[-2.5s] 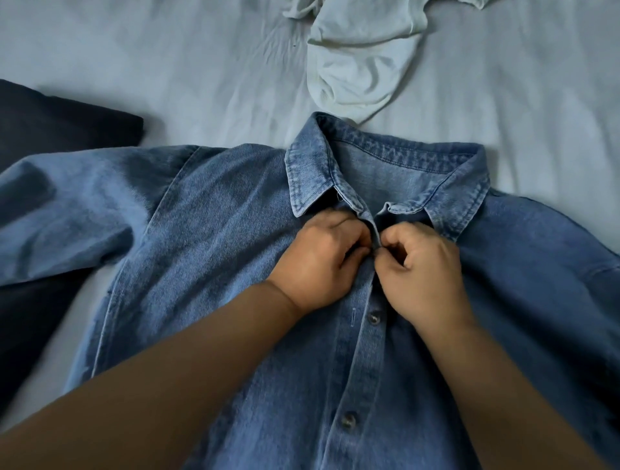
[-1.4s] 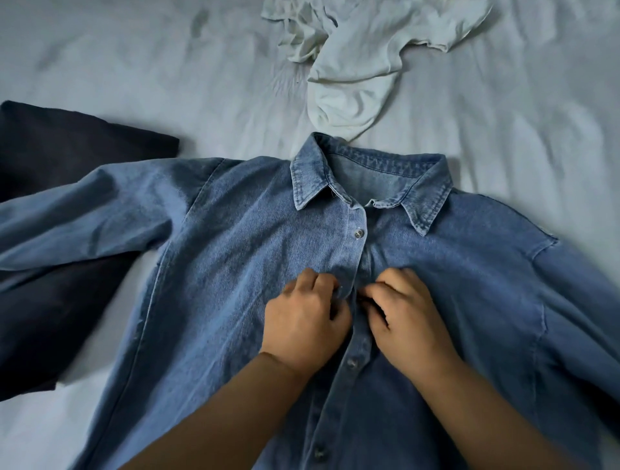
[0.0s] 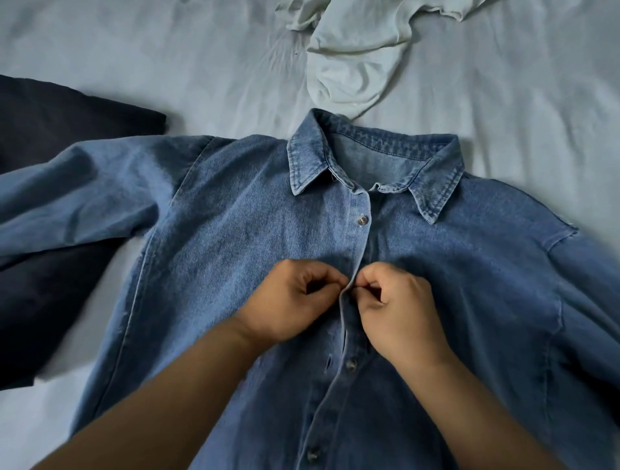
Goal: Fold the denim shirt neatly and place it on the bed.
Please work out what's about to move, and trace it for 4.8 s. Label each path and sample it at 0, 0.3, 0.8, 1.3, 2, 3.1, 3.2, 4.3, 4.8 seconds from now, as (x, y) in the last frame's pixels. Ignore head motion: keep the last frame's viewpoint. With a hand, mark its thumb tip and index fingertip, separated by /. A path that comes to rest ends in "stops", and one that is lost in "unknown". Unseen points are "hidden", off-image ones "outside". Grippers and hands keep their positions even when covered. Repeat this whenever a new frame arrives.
left hand: (342, 285)/(351, 290) (351, 280)/(345, 283) (349, 281)/(345, 278) (353, 274)/(357, 277) (347, 275)/(350, 272) (350, 283)/(346, 279) (353, 284)/(348, 279) (350, 284)/(346, 273) (344, 290)/(338, 291)
right hand: (359, 287)/(350, 285) (357, 281)/(349, 283) (356, 273)/(356, 254) (343, 282)/(345, 242) (352, 297)/(348, 259) (355, 292)/(356, 267) (357, 289)/(356, 263) (358, 280)/(349, 230) (355, 282)/(356, 229)

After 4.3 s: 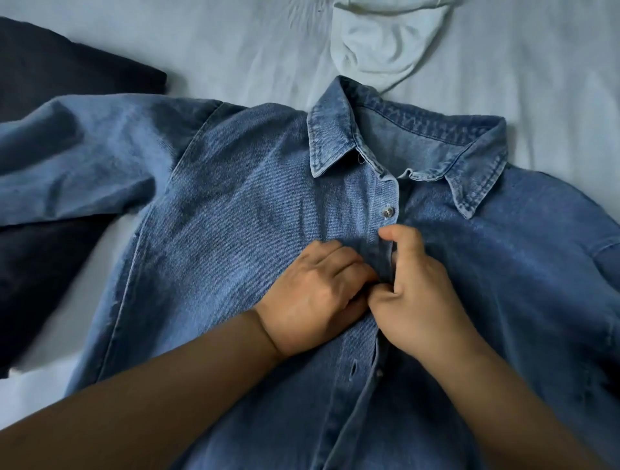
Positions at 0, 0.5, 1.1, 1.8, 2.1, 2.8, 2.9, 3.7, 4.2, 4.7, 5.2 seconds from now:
blue denim shirt: (368, 368) (364, 367) (360, 362) (345, 387) (339, 388) (339, 386) (339, 385) (355, 370) (355, 366) (357, 370) (354, 375)
left hand: (371, 282)/(366, 270) (364, 289)/(356, 289) (369, 294)/(358, 286) (356, 427)/(319, 382) (316, 403)/(309, 382) (334, 382)/(322, 391) (333, 381)/(328, 381) (351, 362)/(354, 354) (351, 362)/(350, 349) (352, 359)/(356, 347) (346, 370)/(341, 358)
right hand: (380, 278)/(372, 221) (377, 280)/(381, 220) (384, 288)/(390, 234) (363, 396)/(352, 380) (351, 395)/(352, 391) (362, 372)/(354, 372) (359, 374)/(350, 373) (357, 362)/(350, 359) (363, 355)/(353, 333) (350, 371)/(355, 334) (352, 379)/(358, 347)

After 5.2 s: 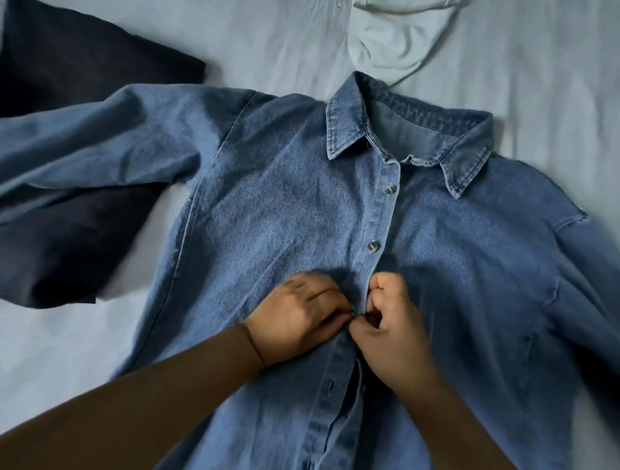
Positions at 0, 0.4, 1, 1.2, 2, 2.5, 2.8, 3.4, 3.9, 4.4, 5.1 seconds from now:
blue denim shirt: (356, 312) (359, 314) (365, 319) (353, 315) (350, 321) (349, 318) stops
left hand: (351, 307)/(347, 301) (351, 312)/(347, 306) (354, 313)/(353, 313) (341, 315)/(338, 312) (315, 420)/(318, 413) (309, 400)/(331, 392) (325, 393)/(348, 362) (317, 385)/(333, 378) (332, 384)/(331, 371) (329, 388)/(333, 374) (331, 389)/(330, 371)
right hand: (354, 317)/(360, 291) (356, 316)/(361, 284) (364, 316)/(362, 291) (363, 313)/(377, 293) (324, 390)/(329, 392) (340, 392)/(333, 396) (336, 380)/(332, 381) (336, 384)/(327, 384) (334, 381)/(328, 383) (327, 394)/(325, 393) (333, 385)/(339, 335)

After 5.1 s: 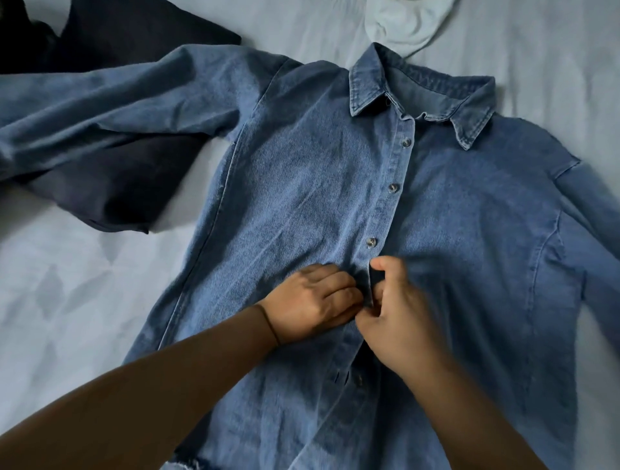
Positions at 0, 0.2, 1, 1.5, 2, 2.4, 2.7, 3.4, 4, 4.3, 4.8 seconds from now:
left hand: (362, 299)/(360, 287) (362, 300)/(361, 288) (360, 302)/(355, 289) (355, 308)/(358, 299) (337, 404)/(319, 384) (303, 395)/(318, 376) (325, 382)/(330, 372) (338, 378)/(338, 368) (341, 377)/(339, 362) (339, 370)/(338, 363) (347, 366)/(346, 354)
right hand: (362, 301)/(367, 256) (364, 304)/(368, 263) (366, 307)/(373, 272) (366, 302)/(368, 284) (348, 396)/(342, 382) (348, 411)/(347, 403) (351, 398)/(350, 398) (351, 381)/(349, 383) (351, 379)/(343, 373) (352, 377)/(347, 372) (345, 372)/(348, 375)

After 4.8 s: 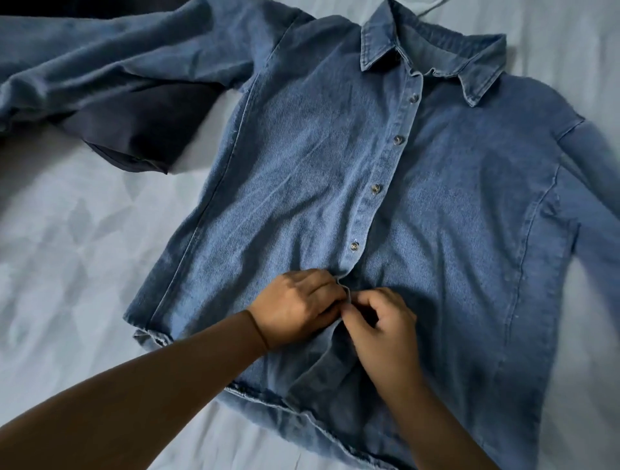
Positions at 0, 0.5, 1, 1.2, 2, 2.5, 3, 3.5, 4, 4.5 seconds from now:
left hand: (345, 295)/(344, 285) (329, 300)/(356, 285) (337, 303)/(338, 300) (342, 304)/(341, 293) (345, 305)/(342, 293) (341, 303)/(335, 296) (343, 313)/(334, 302) (287, 385)/(294, 339) (279, 414)/(274, 391) (279, 418)/(295, 358)
right hand: (343, 300)/(345, 306) (345, 311)/(343, 313) (342, 312)/(340, 307) (336, 305)/(337, 307) (337, 310)/(348, 320) (344, 313)/(355, 321) (345, 317)/(354, 318) (357, 385)/(357, 342) outside/(366, 462) (340, 410)/(343, 359)

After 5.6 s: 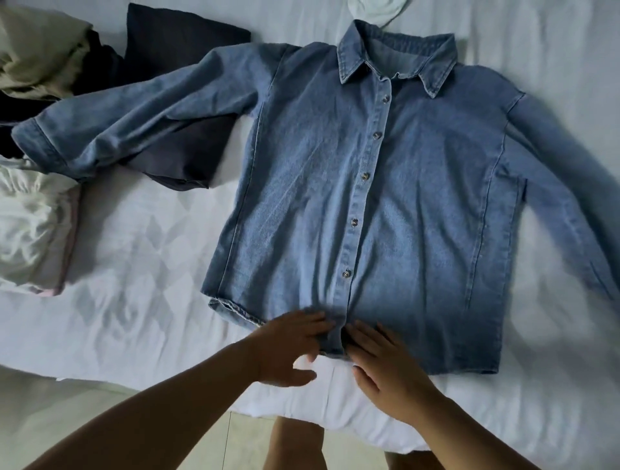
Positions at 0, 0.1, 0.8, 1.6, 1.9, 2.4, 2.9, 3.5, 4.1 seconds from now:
blue denim shirt: (365, 179) (366, 179) (364, 182) (366, 202) (366, 202) (366, 202) (360, 195) (358, 195) (356, 262)
left hand: (316, 372)/(307, 363) (316, 346)/(311, 338) (218, 306)/(224, 288) (307, 360)/(309, 294) (284, 300)/(289, 268) (111, 154)/(98, 139) (67, 120)/(59, 119) (171, 24)/(181, 37) (314, 149)/(321, 147)
right hand: (353, 365)/(341, 340) (387, 368)/(381, 344) (503, 379)/(477, 353) (406, 403)/(405, 338) (405, 336)/(413, 351) (289, 177)/(295, 178) (231, 148)/(234, 145) (85, 81)/(134, 45) (531, 210)/(522, 221)

